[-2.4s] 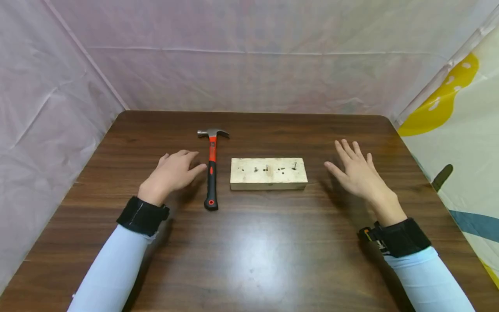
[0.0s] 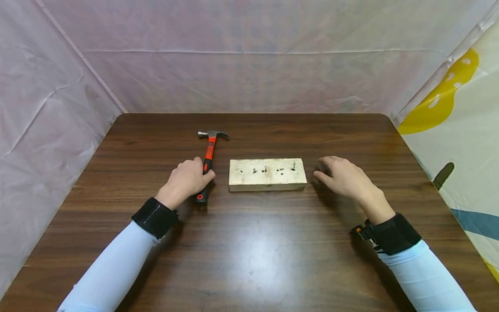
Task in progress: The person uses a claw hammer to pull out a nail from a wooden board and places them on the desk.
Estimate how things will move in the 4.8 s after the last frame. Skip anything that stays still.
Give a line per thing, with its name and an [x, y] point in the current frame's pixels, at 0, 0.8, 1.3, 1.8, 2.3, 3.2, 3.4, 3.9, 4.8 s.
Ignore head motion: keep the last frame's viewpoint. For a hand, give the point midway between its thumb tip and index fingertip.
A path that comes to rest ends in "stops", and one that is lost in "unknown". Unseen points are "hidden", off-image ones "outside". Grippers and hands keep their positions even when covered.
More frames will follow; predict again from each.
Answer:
red and black claw hammer: [207, 162] [206, 159] [212, 156] [223, 156] [236, 165] [252, 183] [255, 185] [257, 190] [254, 190]
left hand: [205, 173] [201, 171] [205, 170] [217, 171] [228, 182] [243, 196] [244, 198] [246, 203] [243, 199]
right hand: [315, 167] [313, 165] [311, 161] [308, 152] [301, 147] [283, 158] [281, 160] [279, 165] [280, 167]

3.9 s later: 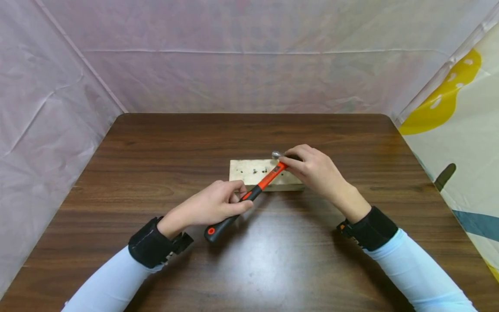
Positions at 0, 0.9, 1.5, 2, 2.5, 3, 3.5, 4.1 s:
red and black claw hammer: [257, 191] [254, 191] [256, 172] [267, 145] [278, 128] [273, 131] [266, 131] [252, 138]
left hand: [246, 204] [243, 200] [238, 184] [235, 181] [234, 179] [237, 179] [242, 177] [252, 159]
right hand: [279, 165] [280, 168] [281, 168] [283, 163] [281, 164] [276, 170] [271, 170] [262, 174]

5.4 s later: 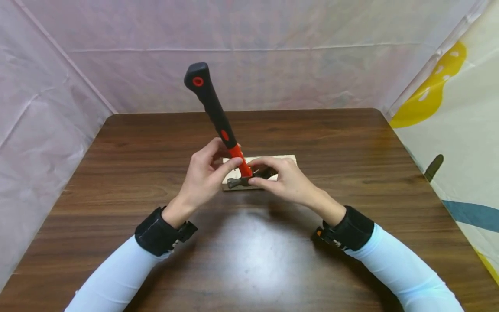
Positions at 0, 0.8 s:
left hand: [238, 155] [225, 149]
right hand: [247, 174] [284, 163]

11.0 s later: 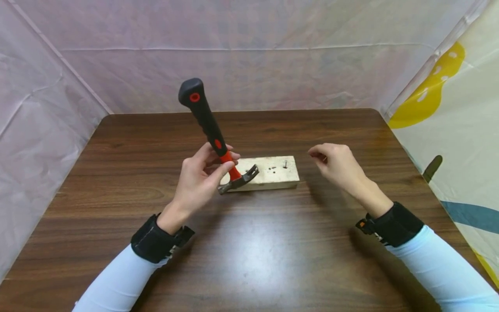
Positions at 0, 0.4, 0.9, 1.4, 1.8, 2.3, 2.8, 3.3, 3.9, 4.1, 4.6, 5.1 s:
red and black claw hammer: [219, 146] [217, 143] [214, 143] [215, 143] [211, 143] [210, 141] [215, 138] [226, 139] [240, 136] [245, 136] [252, 135] [256, 135]
left hand: [232, 158] [227, 154] [222, 154] [222, 152] [219, 153] [216, 150] [219, 146] [228, 146] [240, 145] [244, 144] [250, 143] [255, 143]
right hand: [309, 157] [326, 161] [332, 163] [337, 164] [337, 164] [314, 164] [290, 176] stops

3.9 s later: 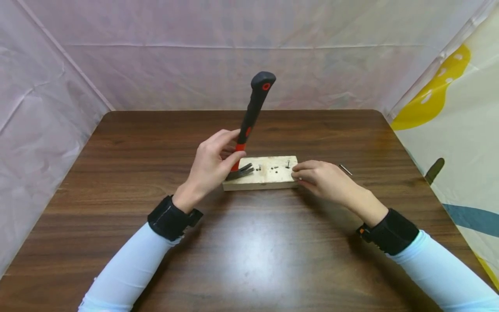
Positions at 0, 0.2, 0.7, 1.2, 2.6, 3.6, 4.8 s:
red and black claw hammer: [244, 135] [248, 135] [256, 135] [260, 134] [244, 136] [230, 137] [217, 138]
left hand: [244, 144] [247, 143] [253, 143] [258, 143] [247, 144] [238, 145] [229, 147]

